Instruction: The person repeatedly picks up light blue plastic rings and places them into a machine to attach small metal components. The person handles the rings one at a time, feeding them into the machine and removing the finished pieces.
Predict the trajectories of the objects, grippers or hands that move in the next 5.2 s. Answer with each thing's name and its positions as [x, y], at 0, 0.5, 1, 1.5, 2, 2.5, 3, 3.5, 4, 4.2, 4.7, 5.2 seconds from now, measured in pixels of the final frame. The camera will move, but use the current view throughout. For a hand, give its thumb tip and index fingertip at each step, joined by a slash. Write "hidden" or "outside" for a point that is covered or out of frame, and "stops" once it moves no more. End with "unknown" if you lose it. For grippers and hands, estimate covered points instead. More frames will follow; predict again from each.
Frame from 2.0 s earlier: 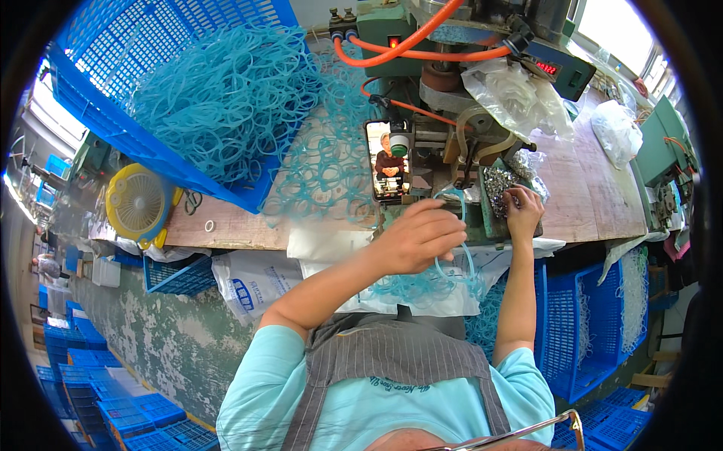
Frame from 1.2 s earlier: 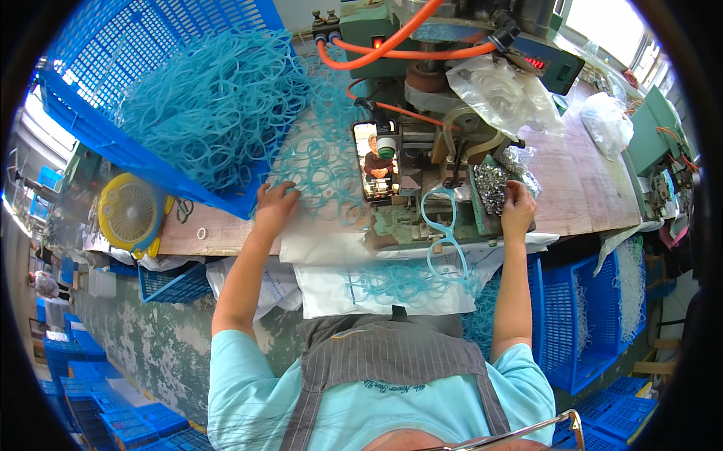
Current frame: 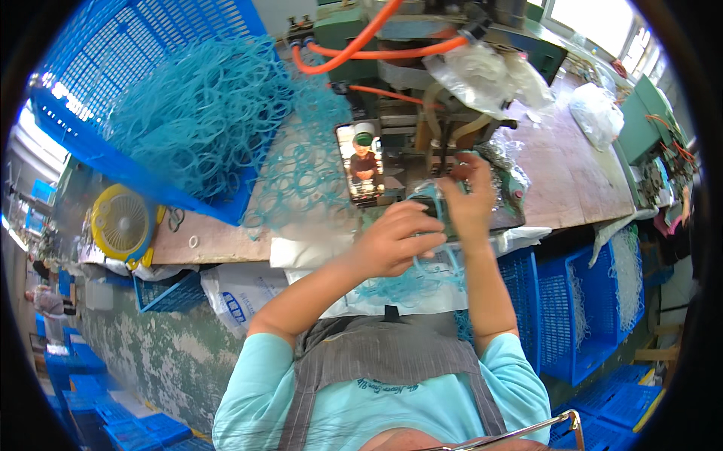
light blue plastic eyeglass frame: hidden hidden hidden [274, 197] [405, 214] [429, 232] [436, 231] [435, 230] [435, 230] [435, 230] [435, 230] hidden
light blue plastic eyeglass frame: hidden hidden hidden hidden hidden hidden hidden hidden [245, 189] [290, 190] [425, 225] [433, 228]
left hand: [430, 256]/[442, 240] [432, 250]/[443, 237] [280, 196]/[270, 201] [284, 198]/[279, 202] [394, 223]/[407, 211] [430, 257]/[440, 240] [437, 252]/[443, 237] [272, 188]/[257, 178] [243, 191]/[243, 195] [288, 188]/[288, 176] [426, 247]/[437, 227] [436, 255]/[443, 236]
right hand: [451, 178]/[466, 163] [484, 191]/[488, 189] [491, 183]/[494, 185] [492, 186]/[492, 183] [447, 190]/[456, 176] [435, 180]/[453, 164] [482, 191]/[487, 187] [487, 186]/[490, 185] [493, 186]/[493, 182] [486, 184]/[485, 179] [442, 193]/[456, 172] [461, 176]/[476, 160]

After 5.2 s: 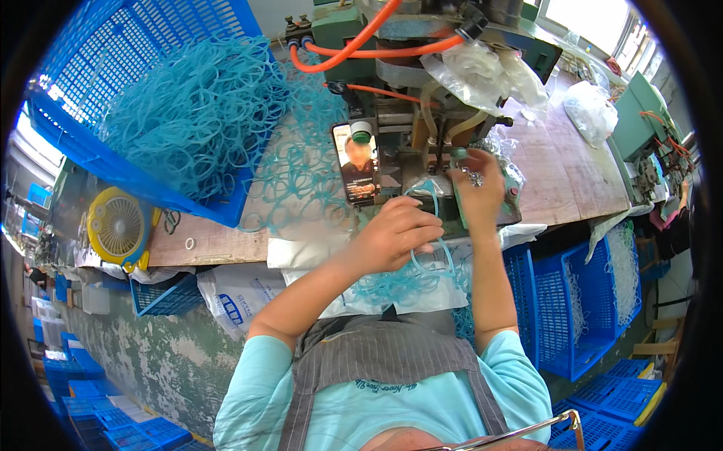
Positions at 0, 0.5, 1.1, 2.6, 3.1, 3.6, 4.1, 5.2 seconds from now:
light blue plastic eyeglass frame: hidden hidden hidden hidden hidden hidden [277, 168] [430, 226]
left hand: [433, 252]/[440, 234] [431, 249]/[440, 233] [281, 184]/[276, 189] [410, 241]/[423, 232] [427, 246]/[439, 232] [306, 174]/[304, 165] [288, 170]/[288, 169] [431, 252]/[440, 235]
right hand: [456, 174]/[471, 158] [488, 196]/[494, 192] [497, 184]/[498, 182] [463, 173]/[474, 161] [479, 185]/[483, 183] [486, 184]/[487, 180] [489, 183]/[489, 179] [470, 171]/[483, 160]

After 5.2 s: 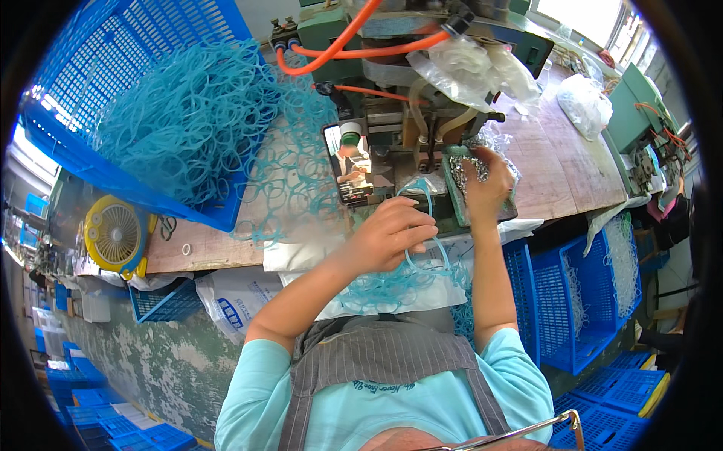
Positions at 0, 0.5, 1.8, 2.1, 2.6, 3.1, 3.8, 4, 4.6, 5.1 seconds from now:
light blue plastic eyeglass frame: hidden hidden [386, 210] [415, 223] [423, 225] [425, 228] [425, 228] [425, 228] [425, 228] hidden
light blue plastic eyeglass frame: hidden hidden hidden hidden hidden hidden [283, 171] [271, 169] [413, 222] [405, 207]
left hand: [426, 251]/[434, 233] [414, 242]/[420, 226] [386, 220]/[392, 209] [420, 246]/[427, 226] [428, 250]/[434, 232] [410, 245]/[410, 219] [289, 168]/[290, 170] [270, 168]/[265, 162] [420, 243]/[427, 224] [406, 218]/[406, 201]
right hand: [463, 168]/[476, 156] [477, 177]/[481, 176] [446, 180]/[450, 170] [431, 182]/[447, 165] [477, 165]/[486, 156] [479, 177]/[482, 176] [482, 177]/[484, 175] [478, 176]/[479, 173] [431, 186]/[447, 167] [420, 179]/[443, 153]

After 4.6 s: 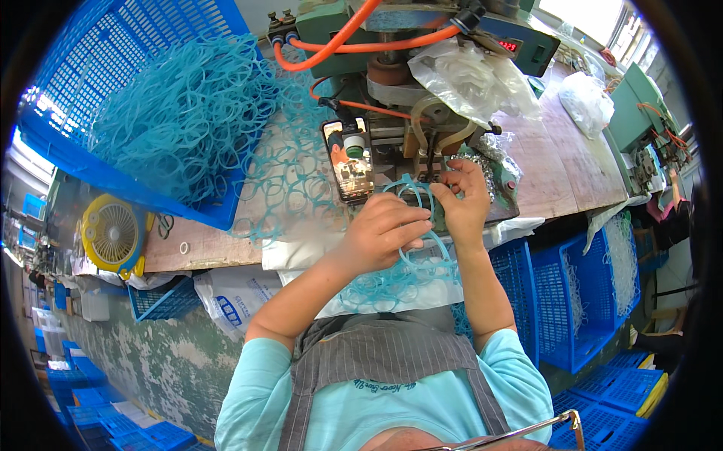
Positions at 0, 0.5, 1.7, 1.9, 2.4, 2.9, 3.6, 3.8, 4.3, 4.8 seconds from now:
light blue plastic eyeglass frame: [415, 221] [407, 206] [415, 214] [426, 223] [427, 228] [425, 227] [425, 227] [425, 227] hidden hidden
light blue plastic eyeglass frame: hidden hidden hidden hidden hidden hidden [256, 191] [389, 212] [424, 232] [376, 176]
left hand: [422, 244]/[430, 224] [408, 219]/[409, 202] [411, 220]/[413, 204] [432, 248]/[437, 230] [429, 249]/[436, 231] [278, 203]/[272, 197] [276, 170]/[273, 169] [379, 216]/[391, 207] [430, 263]/[434, 236] [377, 181]/[382, 167]
right hand: [433, 184]/[450, 165] [422, 177]/[445, 151] [424, 175]/[447, 154] [469, 168]/[479, 157] [482, 183]/[488, 180] [492, 177]/[493, 176] [473, 177]/[472, 171] [449, 181]/[452, 171] [425, 174]/[447, 155] [424, 175]/[446, 155]

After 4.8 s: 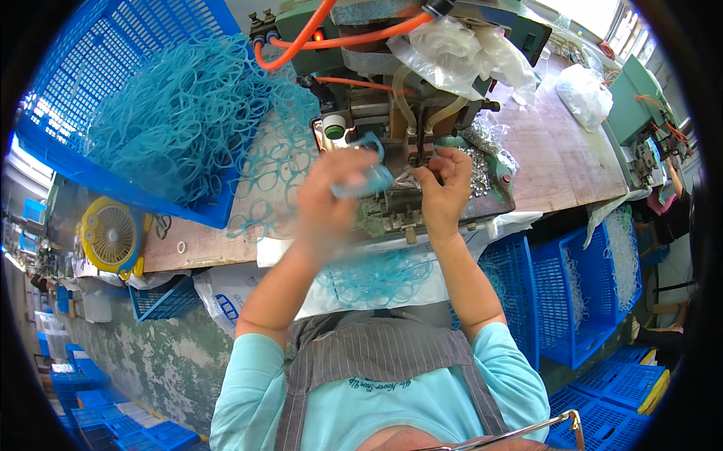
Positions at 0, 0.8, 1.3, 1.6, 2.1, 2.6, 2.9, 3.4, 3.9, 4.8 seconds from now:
light blue plastic eyeglass frame: [364, 171] [417, 222] [417, 222] [417, 222] [417, 222] hidden hidden hidden hidden hidden
light blue plastic eyeglass frame: hidden hidden hidden hidden [271, 191] [308, 189] [396, 220] [416, 222] stops
left hand: [362, 176]/[368, 162] [396, 233]/[396, 216] [293, 232]/[281, 229] [295, 232]/[282, 223] [277, 197]/[274, 197] [295, 174]/[304, 178] [384, 229]/[394, 216] [412, 239]/[426, 226] [309, 170]/[309, 156] [354, 202]/[360, 188]
right hand: [414, 170]/[436, 149] [475, 171]/[477, 167] [480, 170]/[482, 166] [485, 168]/[487, 165] [441, 179]/[444, 168] [410, 167]/[432, 149] [451, 157]/[463, 146] [483, 183]/[488, 178] [483, 169]/[484, 167] [468, 165]/[465, 160]

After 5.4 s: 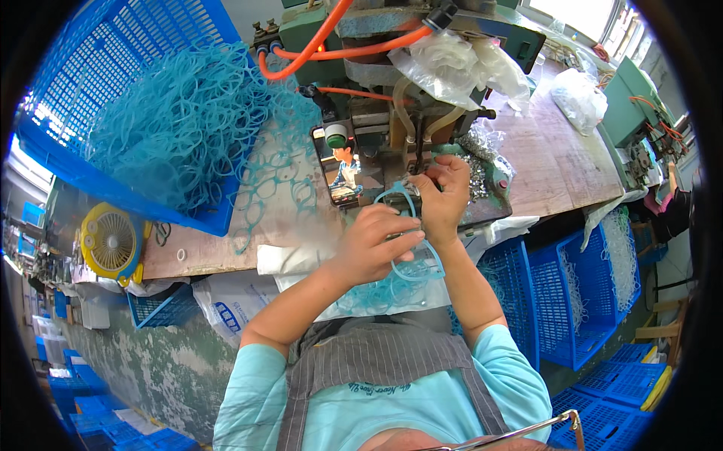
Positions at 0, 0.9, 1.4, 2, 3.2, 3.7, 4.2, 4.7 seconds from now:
light blue plastic eyeglass frame: hidden hidden hidden [278, 190] [413, 232] stops
light blue plastic eyeglass frame: hidden hidden hidden hidden hidden hidden [257, 197] [404, 224]
left hand: [415, 258]/[422, 237] [362, 235]/[356, 212] [310, 229]/[312, 222] [287, 198]/[285, 195] [418, 261]/[425, 235] [305, 213]/[298, 202] [271, 196]/[270, 199] [413, 243]/[416, 223]
right hand: [412, 176]/[432, 159] [475, 177]/[479, 178] [478, 177]/[478, 175] [435, 186]/[436, 178] [480, 186]/[486, 181] [481, 178]/[483, 176] [486, 180]/[487, 177] [438, 182]/[445, 168]

